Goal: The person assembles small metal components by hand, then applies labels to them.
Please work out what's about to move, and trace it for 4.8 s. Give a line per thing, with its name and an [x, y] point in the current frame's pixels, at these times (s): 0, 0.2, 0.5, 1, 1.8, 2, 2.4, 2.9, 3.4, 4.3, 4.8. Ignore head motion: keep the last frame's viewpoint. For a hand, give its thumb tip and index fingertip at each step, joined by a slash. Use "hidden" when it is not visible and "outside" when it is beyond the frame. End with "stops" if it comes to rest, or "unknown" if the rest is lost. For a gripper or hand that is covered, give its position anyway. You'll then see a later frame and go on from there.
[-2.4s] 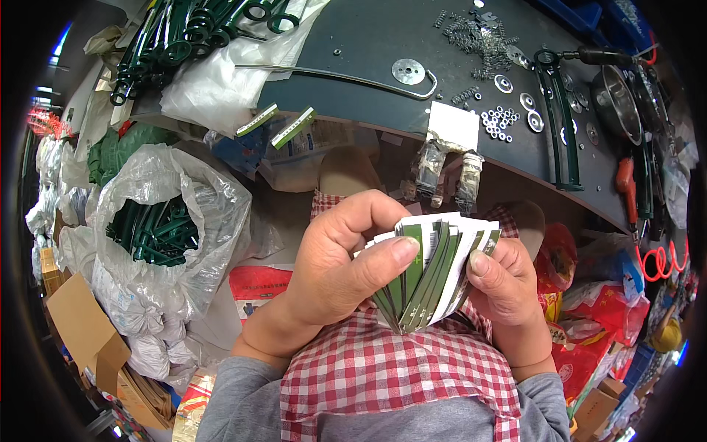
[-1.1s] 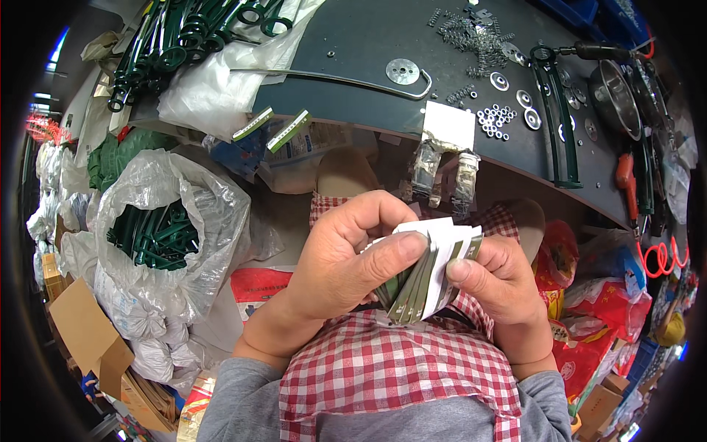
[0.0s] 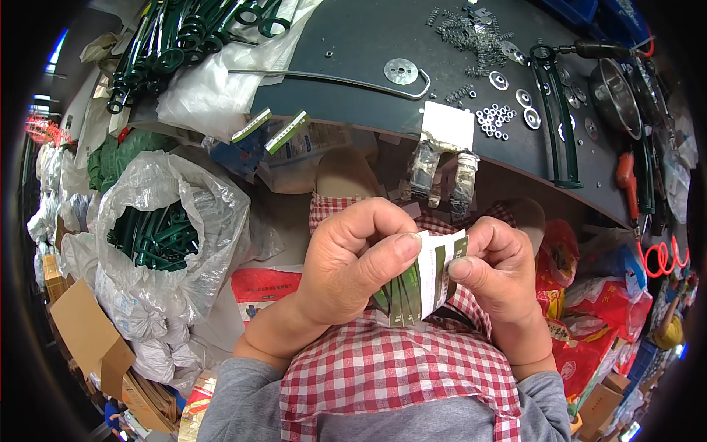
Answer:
stack of green and white labels: [423, 274] [423, 279] [426, 286] [421, 265] [444, 210] [455, 227] [460, 246] [477, 292] [481, 303] [474, 265] [430, 241]
left hand: [413, 243]/[415, 247] [409, 243]/[415, 248] [416, 248]/[419, 252] [381, 221]/[387, 225] [410, 269]/[387, 249] [432, 281]/[429, 229] [433, 285]/[431, 253] [417, 311]/[420, 291] [418, 332]/[416, 329] [413, 291]/[419, 283] [333, 119]/[335, 128]
right hand: [453, 265]/[460, 259] [459, 262]/[457, 259] [473, 252]/[457, 258] [514, 230]/[486, 237] [483, 203]/[453, 169] [481, 230]/[491, 175] [435, 260]/[436, 216] [449, 312]/[443, 294] [440, 326]/[440, 310] [444, 274]/[438, 271] [415, 256]/[420, 242]

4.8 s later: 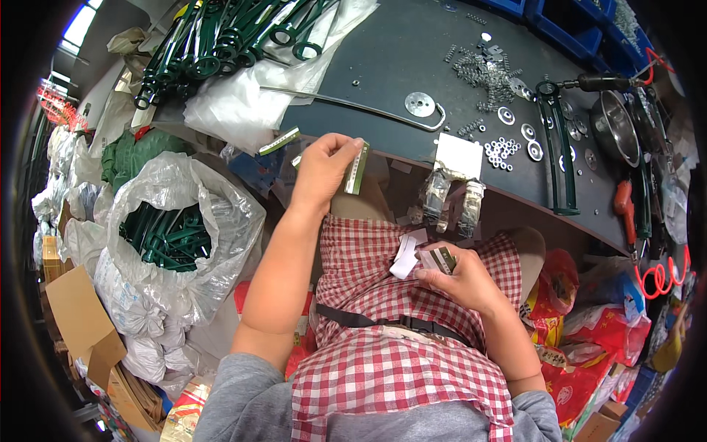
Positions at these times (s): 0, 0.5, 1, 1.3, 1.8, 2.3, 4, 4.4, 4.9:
stack of green and white labels: [437, 261] [466, 256] [463, 266] [459, 267] [465, 269] [482, 282] [492, 296] [460, 258] [461, 265]
white backing paper strip: hidden hidden hidden hidden hidden hidden hidden [431, 290] [415, 283]
left hand: [358, 144]/[359, 151] [361, 139]/[341, 130] [354, 140]/[352, 148] [350, 144]/[340, 153] [452, 272]/[448, 255] [447, 292]/[443, 284] [446, 298]/[456, 295] [415, 314]/[418, 316] [382, 147]/[374, 145]
right hand: [423, 274]/[428, 262] [438, 273]/[443, 265] [441, 286]/[444, 275] [432, 286]/[437, 276] [433, 283]/[441, 272] [462, 292]/[459, 280] [475, 304]/[472, 288] [447, 261]/[436, 260] [445, 269]/[444, 264]

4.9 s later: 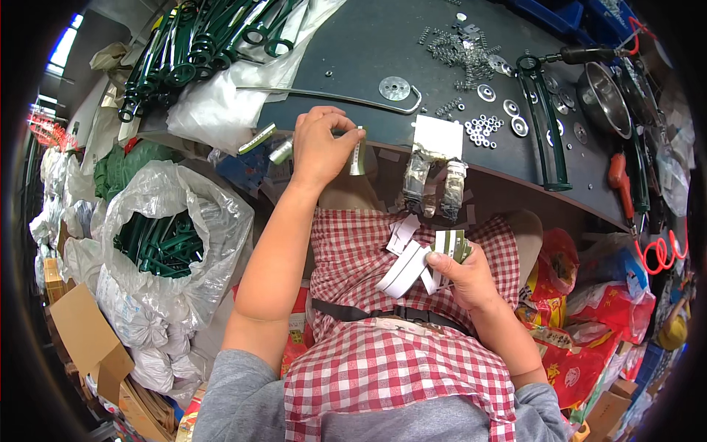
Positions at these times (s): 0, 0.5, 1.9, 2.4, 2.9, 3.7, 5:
stack of green and white labels: [449, 249] [490, 235] [483, 275] [501, 269] [459, 259] [476, 237] [484, 282]
white backing paper strip: [402, 271] [418, 261] hidden hidden hidden hidden hidden
left hand: [360, 135]/[351, 134] [430, 247]/[423, 225] [434, 317]/[431, 303] [441, 280]/[436, 274] [416, 284]/[413, 277] [398, 146]/[391, 130] [450, 288]/[451, 278]
right hand: [432, 254]/[432, 249] [469, 243]/[467, 226] [456, 291]/[447, 293] [465, 277]/[462, 270] [433, 269]/[430, 273] [456, 249]/[445, 248] [466, 288]/[451, 293]

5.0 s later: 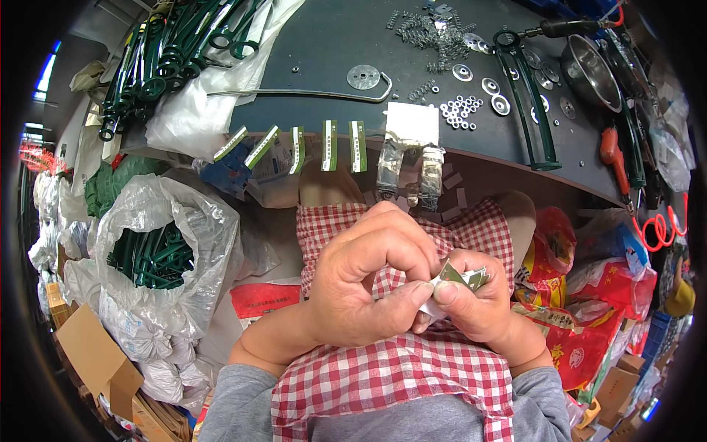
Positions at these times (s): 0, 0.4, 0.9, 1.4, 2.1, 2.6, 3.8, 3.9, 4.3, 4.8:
stack of green and white labels: [461, 280] [455, 280] [451, 267] [427, 250] [417, 235] [454, 233] [419, 277] [424, 278] [427, 280] [434, 278]
green label strip: hidden hidden hidden [381, 284] [331, 225] [316, 206] [289, 201] stops
left hand: [421, 288]/[422, 278] [413, 287]/[413, 277] [419, 270]/[412, 252] [370, 261]/[370, 251] [319, 268]/[312, 263] [308, 191]/[307, 193] [386, 284]/[382, 262] [392, 291]/[386, 274] [394, 315]/[394, 304] [399, 304]/[375, 291]
right hand: [442, 286]/[427, 291] [434, 285]/[423, 290] [423, 276]/[418, 268] [409, 256]/[407, 258] [403, 246]/[403, 247] [436, 242]/[440, 233] [404, 295]/[395, 284] [405, 298]/[401, 285] [415, 292]/[406, 288] [415, 295]/[413, 284]

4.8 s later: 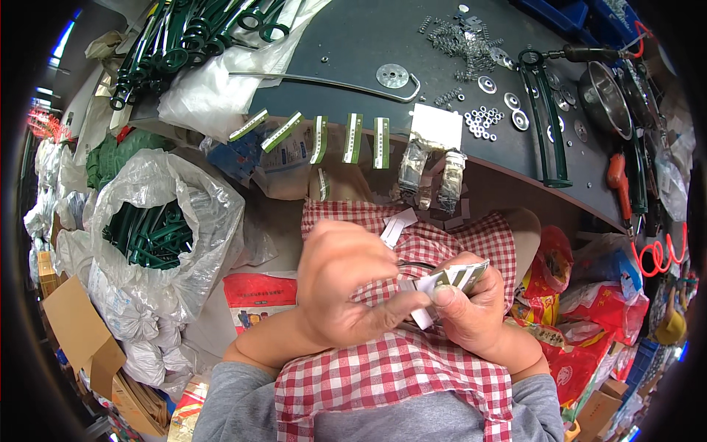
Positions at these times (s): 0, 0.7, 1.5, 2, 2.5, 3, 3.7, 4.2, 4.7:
stack of green and white labels: [456, 278] [433, 249] [433, 250] [427, 275] [432, 298] [448, 284] [450, 239] [442, 254] [431, 279]
green label strip: hidden hidden hidden hidden hidden hidden [343, 243] [329, 184] [325, 187]
left hand: [424, 301]/[401, 286] [374, 301]/[372, 300] [302, 183]/[296, 182] [390, 282]/[391, 275] [390, 317]/[387, 311] [405, 294]/[408, 275] [328, 234]/[331, 228] [329, 181]/[320, 167] [398, 286]/[398, 278]
right hand: [436, 294]/[435, 283] [422, 252]/[418, 253] [425, 253]/[424, 249] [415, 286]/[419, 247] [416, 314]/[413, 295] [427, 292]/[415, 279] [438, 236]/[437, 237] [430, 256]/[434, 251] [422, 290]/[424, 249]

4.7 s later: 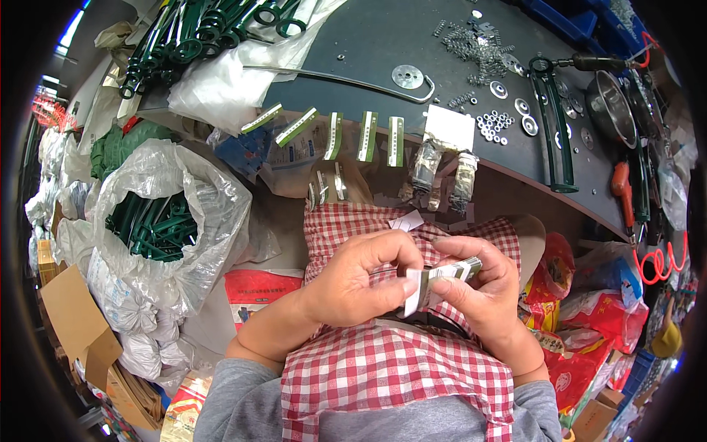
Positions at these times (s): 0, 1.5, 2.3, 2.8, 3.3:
stack of green and white labels: [444, 276] [456, 289] [463, 259] [463, 240] [440, 264]
green label strip: hidden hidden [384, 284] [354, 232] [335, 188]
left hand: [412, 283]/[412, 274] [424, 295]/[425, 262] [394, 289]/[395, 280] [339, 224]/[339, 214] [328, 176]/[324, 170]
right hand: [435, 286]/[438, 246] [440, 300]/[457, 281] [449, 264]/[453, 251] [453, 242]/[458, 239] [436, 263]/[435, 248]

